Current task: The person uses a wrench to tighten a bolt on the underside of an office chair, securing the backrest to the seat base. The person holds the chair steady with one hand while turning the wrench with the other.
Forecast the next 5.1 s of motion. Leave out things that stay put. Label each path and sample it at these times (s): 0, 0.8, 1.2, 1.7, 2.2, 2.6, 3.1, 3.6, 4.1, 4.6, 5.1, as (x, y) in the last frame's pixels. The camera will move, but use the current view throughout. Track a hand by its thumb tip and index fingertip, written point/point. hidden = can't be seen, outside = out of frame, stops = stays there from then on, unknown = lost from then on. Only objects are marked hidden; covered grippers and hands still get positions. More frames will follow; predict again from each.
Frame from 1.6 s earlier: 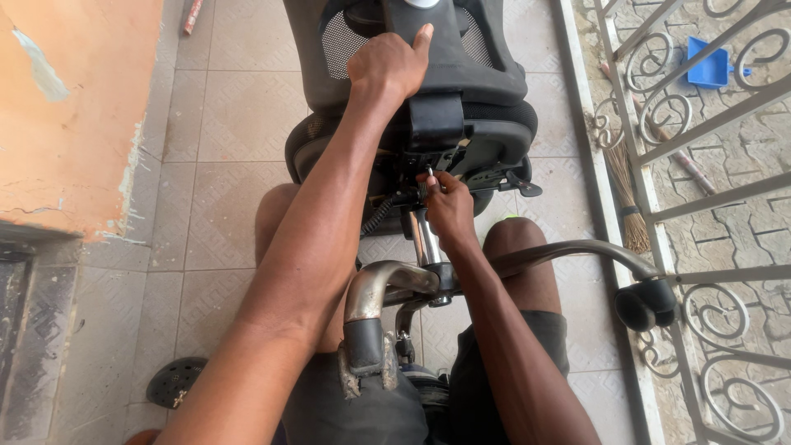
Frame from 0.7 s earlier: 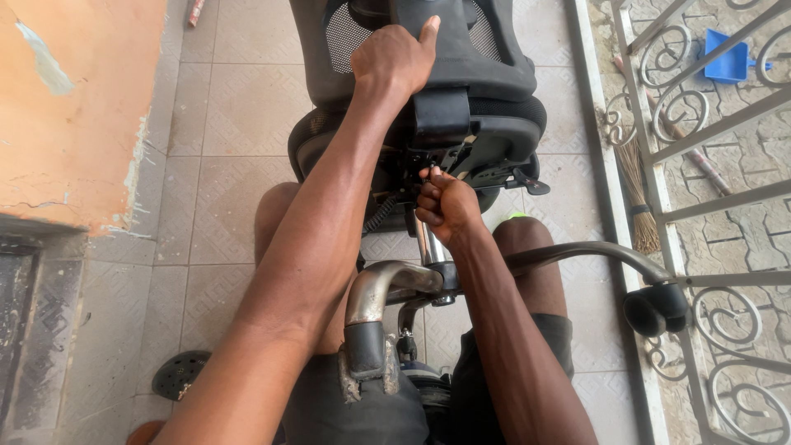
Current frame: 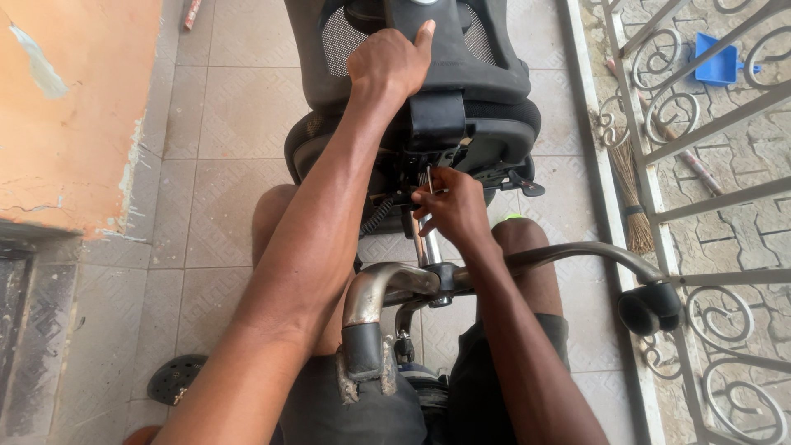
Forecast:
small silver L-shaped hex wrench: (430, 180) (434, 183) (433, 182) (431, 191) (472, 182) (466, 166) (454, 175) (453, 166) (448, 161) (458, 161) (450, 160)
left hand: (429, 26)/(399, 71) (433, 25)/(401, 67) (434, 25)/(399, 65) (431, 38)/(387, 46) (446, 145)/(419, 143) (449, 177)/(440, 191) (448, 168)/(451, 180) (451, 161)/(459, 179) (444, 162)/(457, 175) (442, 162)/(455, 176) (451, 163)/(460, 178)
right hand: (422, 194)/(429, 175) (435, 192)/(438, 223) (441, 196)/(430, 219) (440, 209)/(443, 203) (498, 141)/(482, 169) (465, 170)/(450, 175) (464, 185)/(457, 172) (468, 165)/(463, 166) (456, 155)/(454, 152) (472, 155)/(472, 150) (456, 167)/(460, 158)

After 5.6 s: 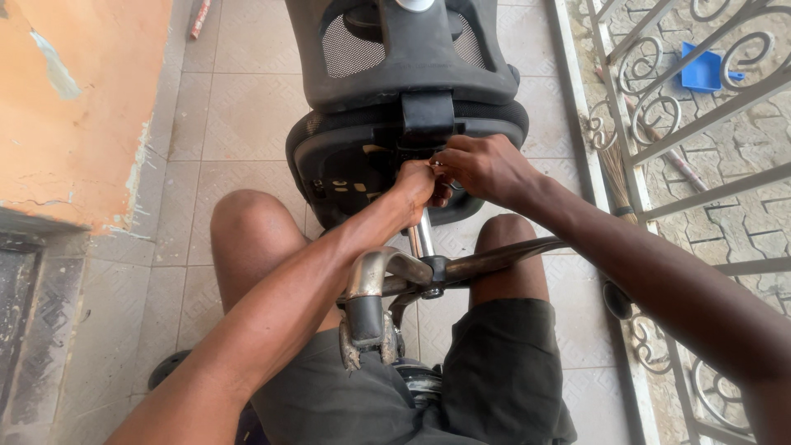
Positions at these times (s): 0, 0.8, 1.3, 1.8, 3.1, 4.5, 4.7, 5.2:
small silver L-shaped hex wrench: (435, 163) (435, 164) (419, 152) (429, 152) (435, 152) (443, 153) stops
left hand: (443, 165)/(449, 175) (434, 175)/(440, 190) (436, 161)/(440, 186) (415, 166)/(421, 182) (430, 18)/(410, 43) (444, 24)/(415, 37) (446, 23)/(423, 40) (443, 22)/(417, 47)
right hand: (442, 173)/(439, 160) (424, 164)/(433, 158) (426, 173)/(442, 173) (425, 151)/(450, 171) (440, 155)/(448, 165) (422, 149)/(450, 186) (429, 151)/(446, 186) (437, 142)/(447, 173)

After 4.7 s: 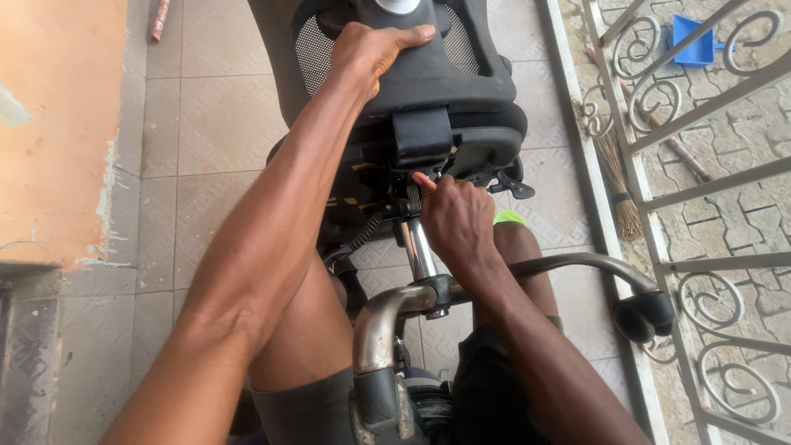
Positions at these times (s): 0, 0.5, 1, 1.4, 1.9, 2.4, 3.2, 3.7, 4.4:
small silver L-shaped hex wrench: (436, 177) (436, 177) (436, 178) (436, 178) (442, 198) (441, 181) (439, 181) (437, 176) hidden
right hand: (420, 176)/(441, 211) (428, 168)/(441, 197) (437, 163)/(443, 198) (438, 189)/(440, 185) (442, 197)/(436, 208) (445, 191)/(439, 196) (450, 187)/(434, 196) (445, 174)/(435, 178) (443, 169)/(431, 179)

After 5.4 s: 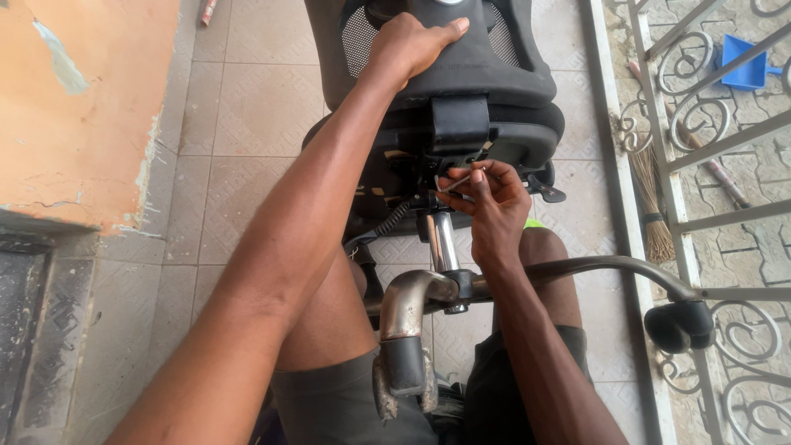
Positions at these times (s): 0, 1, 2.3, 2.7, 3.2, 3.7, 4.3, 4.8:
small silver L-shaped hex wrench: (459, 182) (437, 175) (433, 189) (431, 186) (432, 189) (433, 191) (436, 191) (441, 198)
left hand: (463, 27)/(427, 59) (409, 69)/(384, 72) (430, 170)/(428, 179) (430, 172)/(439, 180) (430, 171)/(435, 178) (430, 172)/(435, 178) (432, 172)/(436, 180) (440, 185)/(446, 188)
right hand: (479, 172)/(473, 170) (439, 176)/(429, 178) (434, 204)/(441, 205) (429, 197)/(430, 198) (430, 203)/(441, 224) (429, 200)/(453, 223) (430, 217)/(438, 232) (433, 214)/(447, 235)

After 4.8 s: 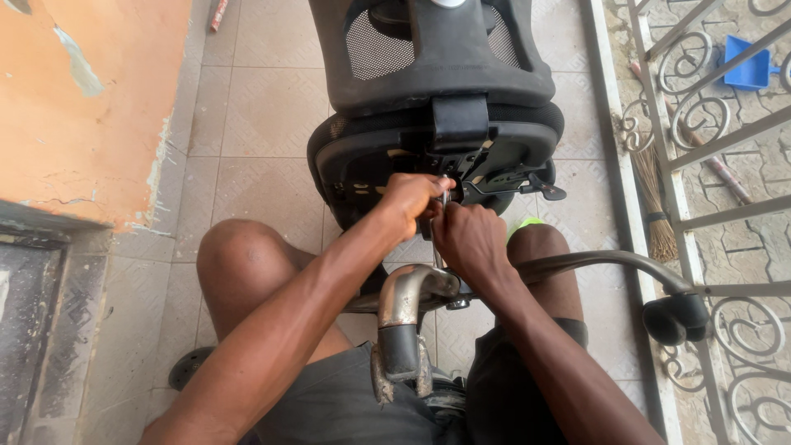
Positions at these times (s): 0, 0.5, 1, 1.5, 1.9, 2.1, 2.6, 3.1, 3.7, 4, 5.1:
small silver L-shaped hex wrench: (445, 194) (459, 190) (456, 185) (453, 186) (453, 185) (453, 186) (485, 179) (484, 176) (465, 184) (466, 185) (459, 184)
left hand: (444, 182)/(451, 185) (455, 177)/(453, 183) (451, 177)/(456, 180) (448, 180)/(454, 181) (447, 181)/(454, 180) (448, 184)/(455, 180) (478, 182)/(475, 192) (471, 176)/(474, 185) (465, 173)/(459, 199) (458, 183)/(449, 200) (452, 182)/(439, 197)
right hand: (437, 209)/(451, 230) (462, 200)/(464, 214) (459, 199)/(451, 210) (457, 197)/(447, 201) (455, 198)/(443, 197) (454, 196)/(442, 200) (478, 189)/(471, 201) (492, 164)/(489, 163) (471, 185)/(472, 182) (477, 173)/(466, 183) (474, 169)/(464, 177)

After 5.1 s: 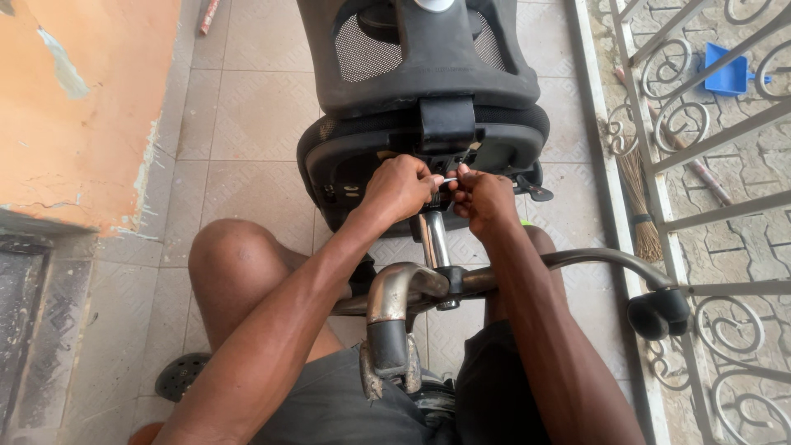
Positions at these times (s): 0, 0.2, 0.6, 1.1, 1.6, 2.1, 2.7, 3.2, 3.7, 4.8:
left hand: (442, 179)/(430, 194) (440, 175)/(425, 192) (445, 173)/(441, 190) (452, 171)/(441, 193) (420, 185)/(413, 197) (429, 47)/(392, 51) (455, 16)/(424, 50) (454, 23)/(423, 56) (454, 22)/(431, 55) (450, 20)/(424, 51)
right hand: (464, 165)/(454, 174) (463, 163)/(453, 170) (467, 163)/(455, 170) (464, 164)/(455, 173) (425, 190)/(415, 158) (411, 154)/(422, 169) (411, 152)/(424, 180) (418, 151)/(428, 177) (418, 149)/(426, 177) (410, 156)/(425, 172)

